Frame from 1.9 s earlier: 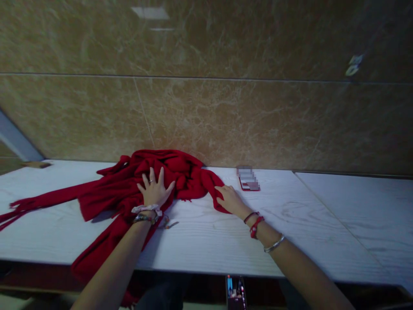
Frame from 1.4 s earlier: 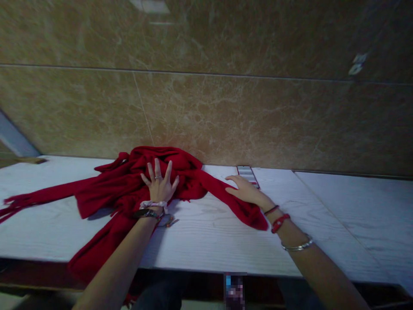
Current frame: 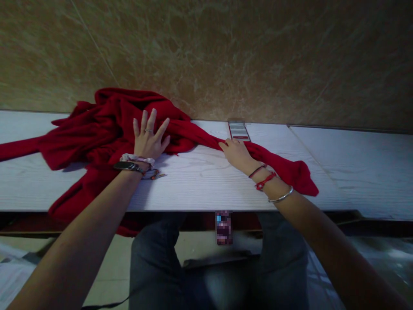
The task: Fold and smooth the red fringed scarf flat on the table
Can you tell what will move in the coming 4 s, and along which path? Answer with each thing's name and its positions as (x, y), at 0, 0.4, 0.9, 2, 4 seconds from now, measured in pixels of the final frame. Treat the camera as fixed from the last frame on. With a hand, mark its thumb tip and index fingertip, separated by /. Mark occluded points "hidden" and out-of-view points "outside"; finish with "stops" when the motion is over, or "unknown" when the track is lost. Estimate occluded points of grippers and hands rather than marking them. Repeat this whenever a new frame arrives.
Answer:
red fringed scarf: (240, 149) (250, 135) (247, 150) (268, 123) (312, 88)
left hand: (170, 141)/(170, 120) (167, 135)/(163, 115) (173, 138)/(168, 122) (176, 142)/(174, 121) (156, 139)/(142, 113)
right hand: (223, 151)/(219, 146) (253, 132)/(247, 129) (218, 148)/(213, 145) (273, 119)/(268, 114) (318, 68)/(315, 45)

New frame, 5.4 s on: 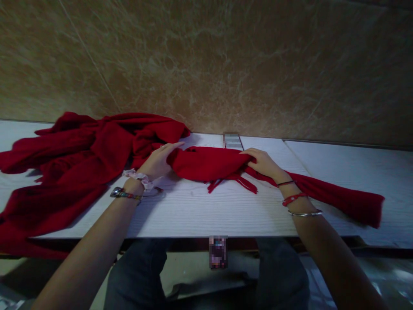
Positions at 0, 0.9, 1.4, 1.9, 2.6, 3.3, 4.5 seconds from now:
red fringed scarf: (223, 164) (226, 155) (222, 164) (220, 166) (230, 164) stops
pile of red scarves: (90, 159) (90, 159) (90, 159) (90, 159) (81, 148) (96, 136) (56, 142)
left hand: (174, 163)/(184, 145) (186, 156)/(187, 146) (172, 150)/(175, 142) (166, 154)/(169, 148) (120, 159)/(82, 136) (121, 152)/(105, 135) outside
right hand: (248, 162)/(238, 155) (248, 150)/(242, 148) (233, 172)/(229, 156) (233, 166)/(229, 162) (159, 163)/(152, 139) (135, 162)/(123, 144) (114, 173)/(85, 158)

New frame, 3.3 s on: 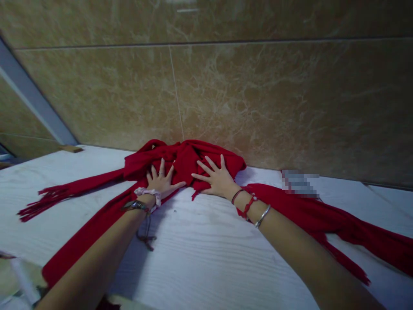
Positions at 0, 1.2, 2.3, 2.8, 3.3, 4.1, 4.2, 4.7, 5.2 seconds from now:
red fringed scarf: (297, 211) (297, 211) (297, 211) (297, 211) (297, 211) (290, 199) (292, 201) (292, 200) (294, 206)
pile of red scarves: (174, 168) (160, 176) (178, 170) (176, 171) (174, 167) stops
left hand: (185, 182)/(173, 164) (104, 187)/(106, 178) (175, 185)/(172, 166) (169, 181)/(170, 169) (245, 191)/(245, 167) (234, 187)/(239, 174) (241, 192)/(250, 177) (277, 202)/(272, 188) (297, 208)/(299, 188)
right hand: (199, 194)/(191, 175) (188, 210)/(170, 192) (198, 177)/(182, 172) (199, 191)/(183, 187) (313, 210)/(300, 197) (337, 206)/(320, 190) (339, 210)/(323, 193) (330, 194)/(320, 180) (326, 203)/(320, 187)

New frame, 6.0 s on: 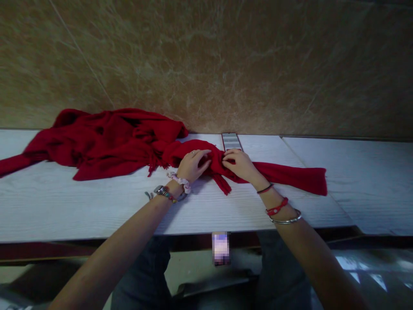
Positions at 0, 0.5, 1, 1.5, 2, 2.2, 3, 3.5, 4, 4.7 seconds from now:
left hand: (210, 161)/(211, 152) (206, 157)/(211, 153) (207, 156)/(212, 152) (204, 155)/(208, 143) (207, 158)/(212, 155) (202, 157)/(209, 154) (198, 158)/(206, 153) (193, 157)/(201, 153) (212, 164)/(216, 153) (209, 160)/(212, 148)
right hand: (223, 162)/(220, 163) (220, 164)/(219, 165) (221, 163)/(220, 165) (225, 154)/(226, 157) (236, 144)/(234, 147) (247, 139)/(244, 142) (248, 143)/(244, 142) (245, 147)/(246, 140) (230, 152)/(229, 146) (226, 160)/(227, 148)

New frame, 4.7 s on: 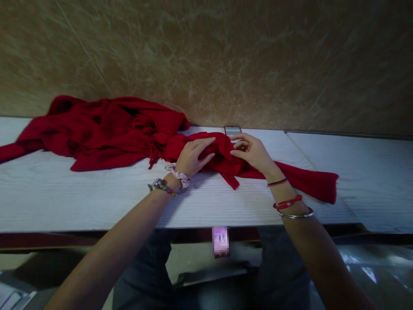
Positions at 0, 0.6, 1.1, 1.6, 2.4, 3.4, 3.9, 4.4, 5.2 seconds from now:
red fringed scarf: (224, 153) (225, 153) (224, 151) (227, 155) (230, 155) (230, 154) (229, 153) (228, 151) (234, 154)
left hand: (213, 153)/(216, 140) (211, 150)/(215, 146) (175, 134)/(181, 127) (210, 152)/(216, 150) (218, 161)/(224, 154) (215, 158)/(218, 153) (209, 150)/(211, 149) (195, 144)/(203, 140) (211, 158)/(219, 147)
right hand: (230, 153)/(232, 141) (233, 146)/(241, 142) (259, 131)/(269, 133) (243, 148)/(245, 137) (252, 137)/(265, 121) (245, 143)/(258, 122) (251, 141)/(259, 121) (256, 149)/(259, 131) (271, 143)/(282, 124)

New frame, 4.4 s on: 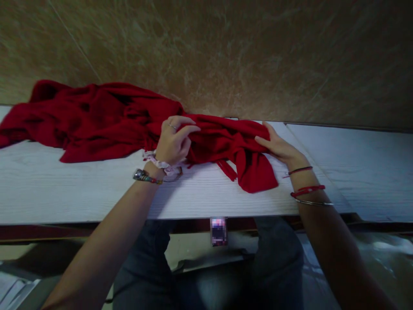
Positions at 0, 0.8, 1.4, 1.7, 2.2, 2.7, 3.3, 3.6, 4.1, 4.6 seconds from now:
red fringed scarf: (226, 142) (232, 145) (235, 146) (222, 153) (230, 154) (231, 153) (227, 154) (228, 154) (230, 156) (225, 142)
left hand: (190, 134)/(199, 130) (208, 150)/(216, 138) (194, 133)/(203, 132) (192, 142)/(208, 135) (225, 154)/(234, 149) (225, 150)/(228, 151) (210, 138)/(219, 133) (217, 152)/(227, 150) (220, 155)/(229, 152) (188, 121)/(196, 118)
right hand: (254, 140)/(258, 122) (270, 134)/(282, 115) (293, 125)/(309, 116) (266, 137)/(276, 119) (264, 128)/(278, 103) (271, 125)/(282, 111) (264, 146)/(267, 128) (263, 136)/(275, 112) (246, 161)/(238, 151) (279, 130)/(276, 125)

